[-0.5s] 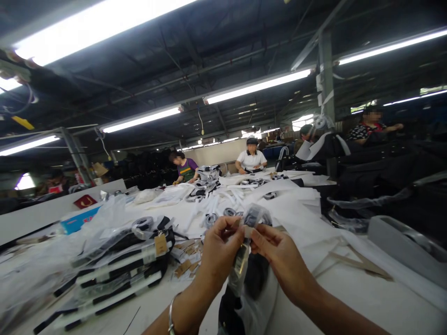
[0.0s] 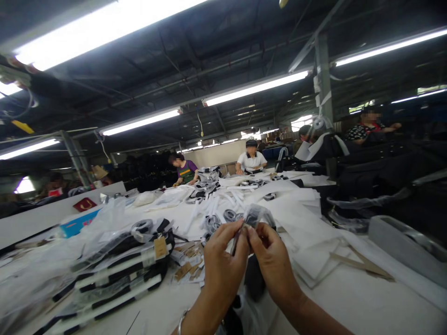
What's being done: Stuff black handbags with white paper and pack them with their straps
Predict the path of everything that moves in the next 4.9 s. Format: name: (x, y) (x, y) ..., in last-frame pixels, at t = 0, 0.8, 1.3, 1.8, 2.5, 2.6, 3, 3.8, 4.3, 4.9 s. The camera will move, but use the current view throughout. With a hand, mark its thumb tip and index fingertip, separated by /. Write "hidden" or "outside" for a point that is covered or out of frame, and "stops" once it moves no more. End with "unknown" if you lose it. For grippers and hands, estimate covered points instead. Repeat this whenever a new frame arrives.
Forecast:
black handbag with wrapped strap: (250, 284) (262, 281) (267, 270) (273, 260) (272, 262) (270, 265) (254, 274) (253, 290) (253, 280) (255, 288)
piece of clear tape: hidden hidden hidden hidden hidden hidden hidden (266, 253) (272, 244) (248, 239)
left hand: (243, 231)/(247, 221) (254, 246)/(246, 221) (247, 228)/(236, 219) (245, 226)/(234, 222) (244, 226)/(232, 222) (244, 226)/(233, 221) (249, 231)/(243, 225) (257, 249)/(248, 235) (246, 233)/(242, 229) (249, 240)/(243, 237)
right hand: (247, 227)/(248, 235) (253, 227)/(245, 230) (302, 229)/(294, 225) outside unknown

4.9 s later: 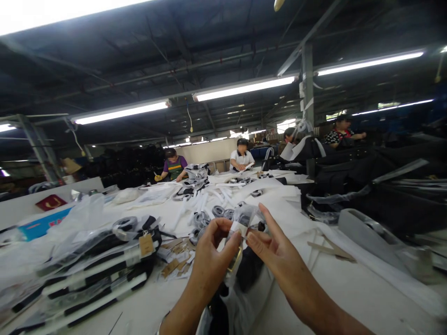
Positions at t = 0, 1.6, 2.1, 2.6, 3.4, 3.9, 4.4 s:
black handbag with wrapped strap: (246, 274) (259, 276) stops
brown hang tag with string: hidden hidden hidden hidden (250, 244) (273, 254) (299, 258)
left hand: (240, 231)/(235, 229) (198, 250)/(196, 246) (201, 252)/(200, 247) (186, 207)/(185, 206) (253, 199)/(249, 198) (257, 201)/(257, 196) (271, 243)/(271, 242)

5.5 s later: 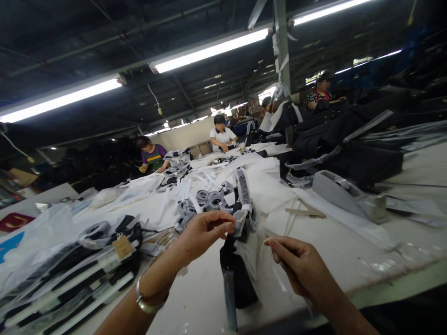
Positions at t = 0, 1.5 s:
brown hang tag with string: (278, 265) (250, 249)
left hand: (235, 226)/(236, 224) (222, 248)/(224, 231)
right hand: (268, 242)/(268, 254) (247, 249)/(242, 243)

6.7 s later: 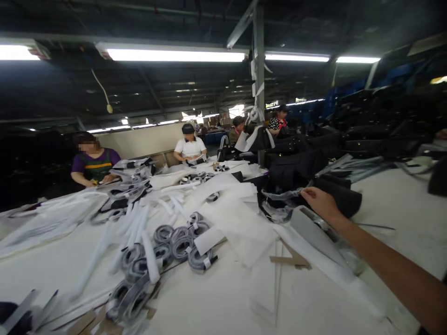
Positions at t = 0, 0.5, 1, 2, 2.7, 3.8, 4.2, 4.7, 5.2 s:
black handbag with gold clasp: (325, 198) (302, 191) (329, 214) outside outside outside outside outside outside
white paper sheet: hidden hidden hidden hidden hidden hidden (239, 245) (235, 227) outside
right hand: (298, 195)/(294, 197) (287, 155)/(291, 157) (342, 52)/(313, 74) outside outside outside outside (234, 235)/(234, 227) outside

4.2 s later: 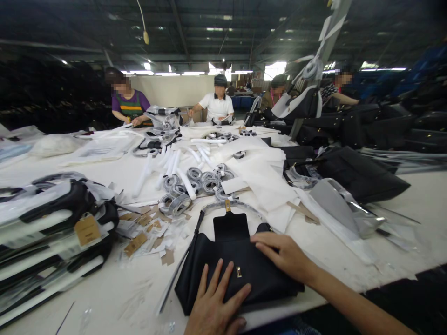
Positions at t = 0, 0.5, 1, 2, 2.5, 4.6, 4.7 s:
white paper sheet: (269, 186) (263, 176) (238, 256) (238, 255) (235, 254) hidden hidden
left hand: (236, 313)/(251, 284) (233, 293)/(248, 284) (241, 314)/(247, 289) (245, 296)/(251, 278) (234, 282)/(237, 261) unknown
right hand: (259, 242)/(251, 236) (258, 183)/(259, 178) (260, 297)/(232, 280) (268, 299)/(241, 284) (253, 283)/(238, 267) unknown

